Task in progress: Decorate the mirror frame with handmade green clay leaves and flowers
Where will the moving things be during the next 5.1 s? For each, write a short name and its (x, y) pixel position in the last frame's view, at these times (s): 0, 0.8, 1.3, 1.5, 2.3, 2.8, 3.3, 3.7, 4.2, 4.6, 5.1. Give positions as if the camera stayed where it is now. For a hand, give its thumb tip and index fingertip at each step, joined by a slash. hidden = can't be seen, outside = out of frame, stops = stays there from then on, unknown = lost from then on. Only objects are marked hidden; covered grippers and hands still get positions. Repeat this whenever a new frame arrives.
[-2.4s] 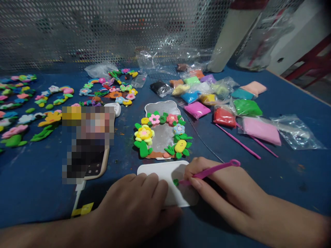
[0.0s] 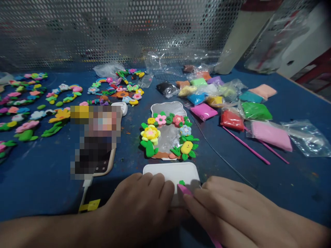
pink plastic sculpting knife: (199, 214) (189, 199) (195, 202) (190, 196) (217, 160) (206, 161) (207, 159) (206, 159) (203, 161) (203, 159) (205, 158)
left hand: (188, 205)/(165, 207) (191, 204)/(167, 208) (188, 203)/(166, 206) (189, 205)/(166, 207) (193, 212)/(165, 207) (187, 202)/(167, 205) (186, 202)/(167, 205) (187, 202)/(166, 206) (189, 205)/(167, 206) (186, 203)/(167, 204) (182, 199)/(180, 181)
right hand: (218, 225)/(202, 226) (224, 221)/(206, 230) (212, 219)/(203, 223) outside/(209, 231) (204, 169)/(202, 174) (195, 163)/(198, 173) (195, 162)/(203, 173) (194, 159)/(199, 171) (191, 166)/(196, 176) (191, 163)/(197, 173) (193, 161)/(200, 174)

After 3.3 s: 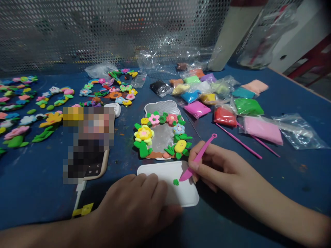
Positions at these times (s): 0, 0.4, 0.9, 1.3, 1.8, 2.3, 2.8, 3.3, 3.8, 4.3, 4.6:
pink plastic sculpting knife: (198, 158) (198, 157) (195, 160) (195, 158) (196, 157) (195, 155) (185, 134) (186, 139) (185, 140) (185, 139) (189, 137)
small green clay leaf: (176, 183) (176, 183) (176, 182) (172, 179) (176, 178) (175, 176) (161, 151) (161, 153) stops
left hand: (178, 201)/(160, 205) (179, 202)/(159, 206) (181, 204)/(160, 206) (178, 202)/(160, 204) (174, 199)/(173, 181) (171, 200)/(173, 175) (165, 192)/(160, 200) (159, 176)/(155, 152) (163, 175)/(159, 152) (162, 177)/(160, 157) (162, 175)/(161, 155)
right hand: (187, 161)/(195, 172) (186, 158)/(191, 170) (183, 165)/(189, 175) (183, 162)/(189, 172) (185, 160)/(192, 173) (184, 160)/(190, 171) (170, 143)/(175, 147) (169, 149)/(174, 151) (168, 149)/(173, 151) (169, 149)/(174, 153) (174, 145)/(179, 147)

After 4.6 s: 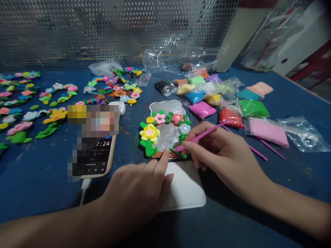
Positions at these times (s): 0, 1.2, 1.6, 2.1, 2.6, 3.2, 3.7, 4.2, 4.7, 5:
pink plastic sculpting knife: (199, 136) (195, 135) (195, 134) (199, 133) (236, 138) (171, 128) stops
right hand: (183, 144)/(188, 147) (182, 143)/(180, 146) (183, 142)/(182, 146) (186, 140)/(185, 146) (214, 143)/(208, 144) (166, 133)/(170, 143) (167, 138)/(166, 147) (166, 136)/(175, 144) (165, 136)/(172, 145) (165, 137)/(172, 145)

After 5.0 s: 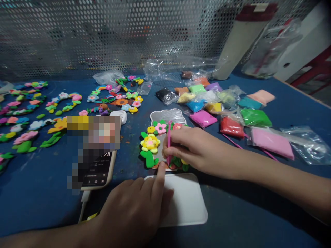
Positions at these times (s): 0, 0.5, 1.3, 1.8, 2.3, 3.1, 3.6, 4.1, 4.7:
pink plastic sculpting knife: (169, 143) (222, 109) (238, 130) (195, 148) (194, 150) (195, 150) (204, 147) (268, 127) (248, 137)
left hand: (169, 189)/(170, 172) (170, 194)/(165, 168) (168, 194)/(170, 169) (166, 188)/(171, 177) (167, 186)/(171, 174) (168, 188)/(172, 174) (168, 189)/(174, 169) (167, 190)/(169, 169) (164, 219)/(165, 231)
right hand: (165, 150)/(172, 158) (206, 119)/(202, 124) (226, 134)/(223, 141) (185, 153)/(189, 167) (185, 155)/(183, 164) (186, 156)/(183, 165) (192, 151)/(187, 159) (237, 131)/(229, 134) (237, 136)/(224, 133)

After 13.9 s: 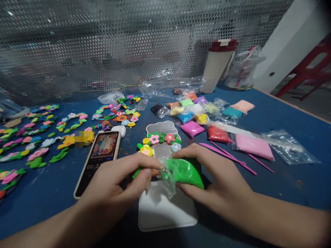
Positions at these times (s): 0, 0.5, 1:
bag of green clay: (182, 174) (180, 189) (186, 172)
pinch of green clay: (138, 174) (144, 188) (108, 139)
left hand: (151, 169)/(160, 170) (163, 187)/(165, 181) (127, 139)/(122, 163)
right hand: (180, 180)/(173, 166) (180, 196)/(176, 172) (185, 177)/(180, 155)

